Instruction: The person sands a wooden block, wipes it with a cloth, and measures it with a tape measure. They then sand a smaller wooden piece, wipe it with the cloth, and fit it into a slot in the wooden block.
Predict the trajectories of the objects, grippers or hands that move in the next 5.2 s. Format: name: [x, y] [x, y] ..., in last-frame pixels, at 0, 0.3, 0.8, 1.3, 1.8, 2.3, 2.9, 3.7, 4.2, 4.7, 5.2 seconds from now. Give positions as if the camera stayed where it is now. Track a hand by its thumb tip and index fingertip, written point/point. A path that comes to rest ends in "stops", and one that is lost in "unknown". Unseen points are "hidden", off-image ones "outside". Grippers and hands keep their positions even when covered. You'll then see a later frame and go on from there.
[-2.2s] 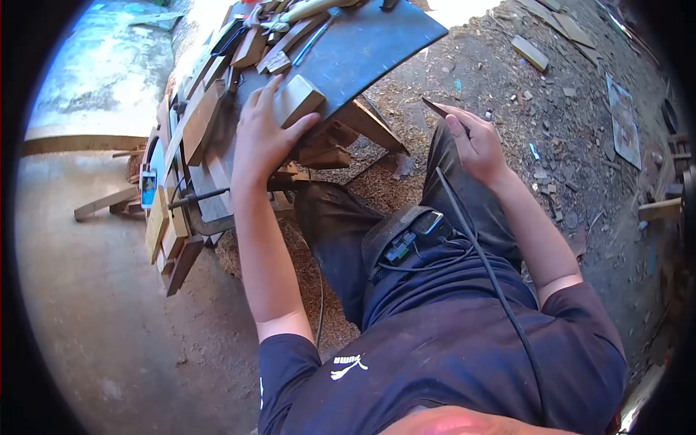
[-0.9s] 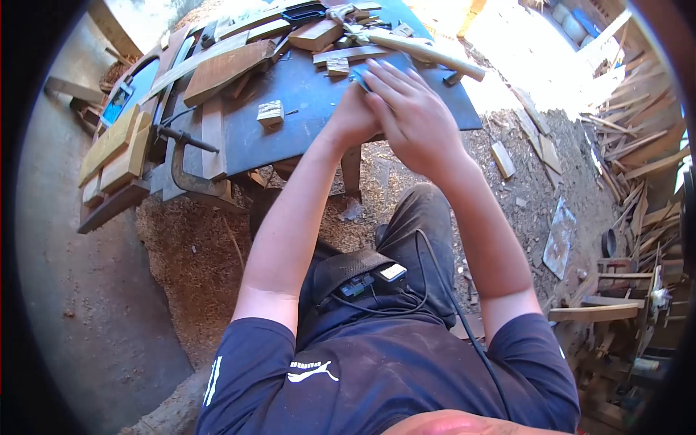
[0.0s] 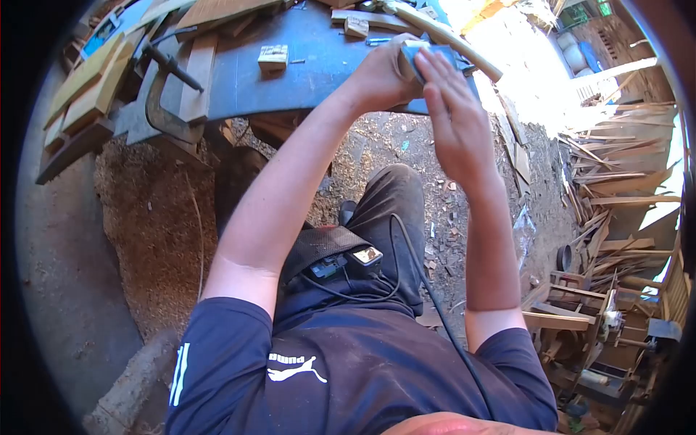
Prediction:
dark sandpaper sheet: [426, 61] [411, 43] [431, 66] [418, 47] [415, 43] [411, 40] [448, 65] [439, 66] stops
pale pink cloth: outside outside outside outside outside outside outside outside outside outside [544, 147]
left hand: [435, 87]/[426, 50] [437, 87]/[431, 55] [437, 89]/[427, 51] [431, 83]/[424, 52] [441, 87]/[435, 54] [436, 88]/[434, 60] [428, 65]/[395, 19] outside outside outside [535, 186]/[520, 152]
right hand: [430, 87]/[423, 61] [414, 64]/[408, 40] [429, 86]/[418, 59] [428, 67]/[418, 43] [409, 38]/[399, 26] [416, 54]/[406, 35] [482, 76]/[502, 73] [488, 80]/[504, 74] [483, 80]/[498, 74] [491, 89]/[512, 85] [540, 256]/[554, 229]

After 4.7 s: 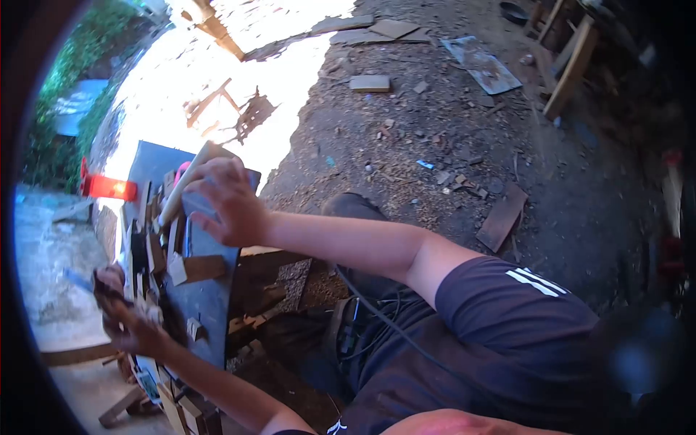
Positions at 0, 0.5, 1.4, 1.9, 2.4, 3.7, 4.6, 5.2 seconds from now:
light wooden block: [197, 269] [197, 269] [197, 269] [197, 269] [197, 269] [197, 269] [179, 285] [196, 340]
pale pink cloth: [110, 283] [201, 258] [232, 284] [204, 378] [215, 391] [227, 373] [197, 284] [198, 355]
long metal blade with wrapped handle: [92, 287] hidden hidden [241, 224] [164, 267] [173, 300] stops
left hand: [115, 301]/[105, 294] [248, 265]/[225, 259] [241, 254]/[223, 239] [182, 399]/[180, 379] [217, 410]/[188, 395] [256, 314]/[240, 306] [177, 289]/[175, 275] [191, 366]/[193, 332]
right hand: [197, 220]/[190, 192] [305, 323]/[273, 297] [324, 339]/[294, 325] [338, 225]/[323, 217] [179, 268]/[160, 248] [237, 402]/[219, 410] [209, 276]/[194, 284] [235, 355]/[219, 369]

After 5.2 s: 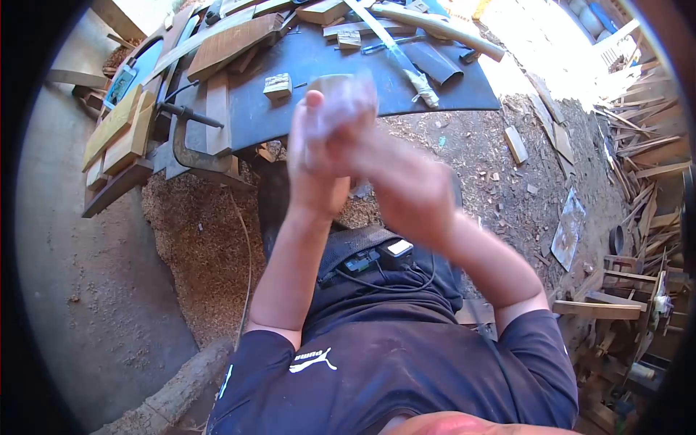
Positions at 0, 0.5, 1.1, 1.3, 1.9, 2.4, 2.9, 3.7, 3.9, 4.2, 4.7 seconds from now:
light wooden block: [329, 96] [307, 155] [348, 174] [315, 166] [330, 168] [330, 170] [333, 177] [303, 174] [327, 182] [338, 181] [306, 164]
pale pink cloth: [343, 109] [340, 222] [396, 132] [349, 212] [347, 200] [382, 168] [365, 205] [362, 251] [350, 211] [360, 185] [381, 184]
left hand: [283, 102]/[336, 88] [264, 136]/[314, 119] [323, 134]/[354, 130] [272, 138]/[314, 126] [314, 141]/[344, 144] [284, 141]/[338, 131] [295, 144]/[343, 138] [272, 140]/[319, 131] [293, 144]/[343, 136] [297, 144]/[339, 138] [263, 149]/[300, 139]
right hand: [379, 164]/[349, 151] [372, 234]/[346, 233] [420, 133]/[407, 106] [366, 209]/[354, 201] [347, 212]/[350, 196] [389, 153]/[405, 152] [378, 213]/[366, 196] [369, 234]/[370, 230] [359, 221]/[351, 210] [367, 200]/[359, 183] [387, 195]/[379, 181]

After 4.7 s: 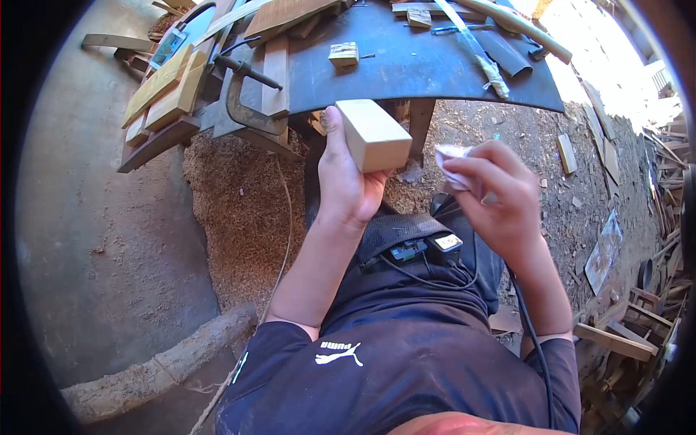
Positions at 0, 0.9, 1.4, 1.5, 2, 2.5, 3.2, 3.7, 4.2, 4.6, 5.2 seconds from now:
light wooden block: [373, 135] [420, 145] [428, 164] [408, 146] [420, 146] [419, 155] [421, 156] [446, 173] [432, 155] [435, 170] [422, 143]
pale pink cloth: [455, 166] [419, 190] [454, 127] [426, 179] [452, 168] [444, 201] [433, 225] [504, 133] [425, 207] [446, 209] [427, 197]
left hand: [328, 113]/[369, 108] [396, 116]/[426, 108] [413, 124]/[424, 116] [407, 118]/[413, 111] [404, 121]/[420, 109] [422, 131]/[411, 100] [425, 135]/[428, 108] [438, 155]/[470, 135] [418, 136]/[442, 134] [413, 127]/[457, 142] [383, 119]/[430, 129]
right hand: [458, 179]/[453, 163] [442, 199]/[429, 187] [466, 141]/[456, 123] [449, 186]/[433, 178] [445, 157]/[448, 149] [437, 210]/[433, 203] [432, 231]/[440, 201] [495, 119]/[505, 111] [435, 203]/[432, 197] [449, 182]/[460, 179] [421, 224]/[425, 218]

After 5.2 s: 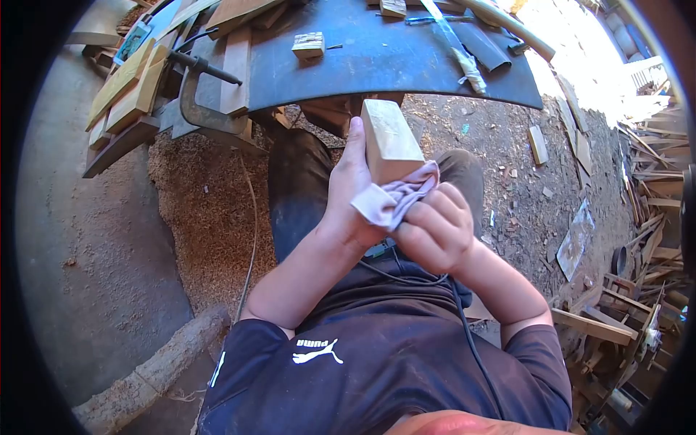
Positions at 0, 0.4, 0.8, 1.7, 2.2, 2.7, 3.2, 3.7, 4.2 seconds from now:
light wooden block: [390, 141] [394, 154] [387, 194] [295, 152] [313, 135] [374, 150] [281, 141] [308, 157] [318, 160]
pale pink cloth: [396, 198] [418, 188] [408, 191] [375, 6] stops
red and yellow tape measure: hidden hidden hidden hidden outside [428, 165] [409, 221] [411, 222] [406, 212]
left hand: [349, 117]/[399, 126] [394, 138]/[414, 137] [426, 213]/[411, 176] [272, 126]/[295, 120] [306, 114]/[310, 108] [373, 143]/[359, 92] [229, 119]/[254, 102] [266, 133]/[293, 112] [286, 134]/[302, 117]
right hand: [390, 229]/[394, 225] [426, 181]/[443, 176] [401, 154]/[410, 153] [496, 6]/outside outside [420, 173]/[398, 133] [419, 245]/[388, 229] [407, 232]/[386, 214] [400, 230]/[365, 209]

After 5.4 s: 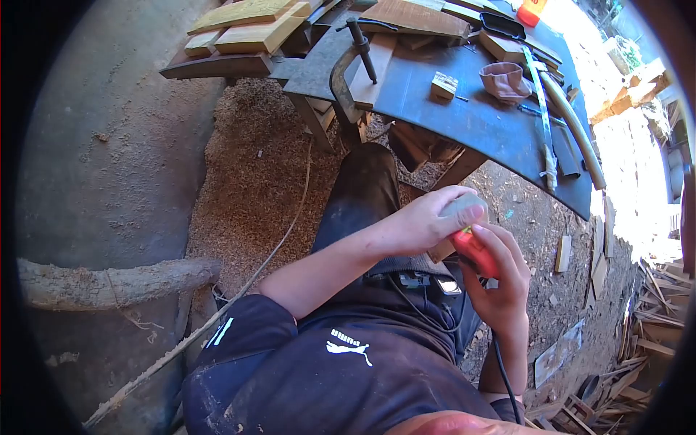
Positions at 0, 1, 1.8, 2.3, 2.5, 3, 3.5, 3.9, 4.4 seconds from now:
light wooden block: [457, 223] [465, 198] [470, 203] [469, 202] [465, 198] [469, 216] [469, 202] [468, 202] [474, 207]
red and yellow tape measure: [476, 250] [482, 249] [489, 250] [489, 253] [492, 246] [494, 244] [496, 241] [496, 242] [501, 246]
left hand: [478, 213]/[477, 196] [481, 215]/[478, 168] [483, 230]/[482, 166] [484, 231]/[479, 167] [473, 205]/[471, 162] [492, 233]/[480, 186] [481, 209]/[480, 175] [481, 213]/[478, 175] [489, 211]/[485, 177]
right hand: [467, 261]/[475, 228] [488, 267]/[496, 218] [495, 264]/[498, 221] [497, 264]/[496, 222] [494, 263]/[497, 222] [498, 258]/[501, 221] [503, 261]/[509, 228] [503, 263]/[511, 228] [509, 267]/[515, 233]

